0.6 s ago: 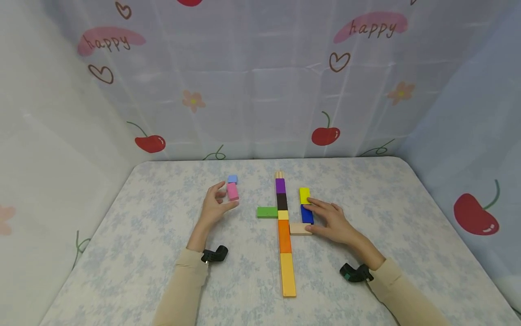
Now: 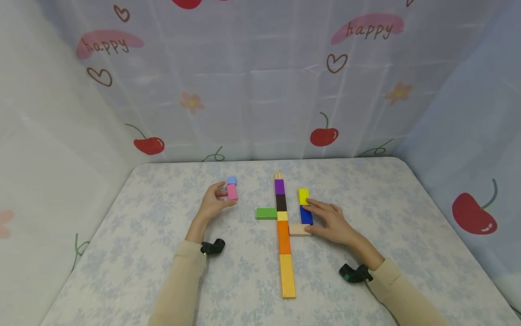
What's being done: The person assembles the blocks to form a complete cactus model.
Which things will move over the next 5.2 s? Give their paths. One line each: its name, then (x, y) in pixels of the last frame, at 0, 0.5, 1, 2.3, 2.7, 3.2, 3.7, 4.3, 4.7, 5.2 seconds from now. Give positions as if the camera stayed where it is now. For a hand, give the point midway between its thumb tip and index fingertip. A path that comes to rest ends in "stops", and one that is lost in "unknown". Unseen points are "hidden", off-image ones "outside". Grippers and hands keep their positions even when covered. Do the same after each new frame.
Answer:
pink rectangular block: (232, 192) (233, 192) (233, 193) (256, 198) stops
left hand: (233, 191) (232, 192) (232, 193) (255, 196) (255, 198) (256, 199) (256, 199) (252, 196) (235, 182) (232, 178)

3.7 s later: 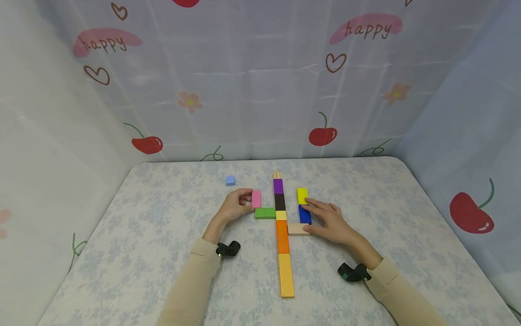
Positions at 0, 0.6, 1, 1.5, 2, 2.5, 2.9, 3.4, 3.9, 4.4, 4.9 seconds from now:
small light blue block: (230, 181) (230, 181) (230, 181) (230, 181) (231, 180) (231, 180) (236, 180) (253, 178) (256, 184) (256, 186) hidden
left hand: (255, 199) (251, 195) (234, 181) (231, 178) (231, 179) (231, 180) (235, 179) (252, 178) (256, 183) (256, 185) unknown

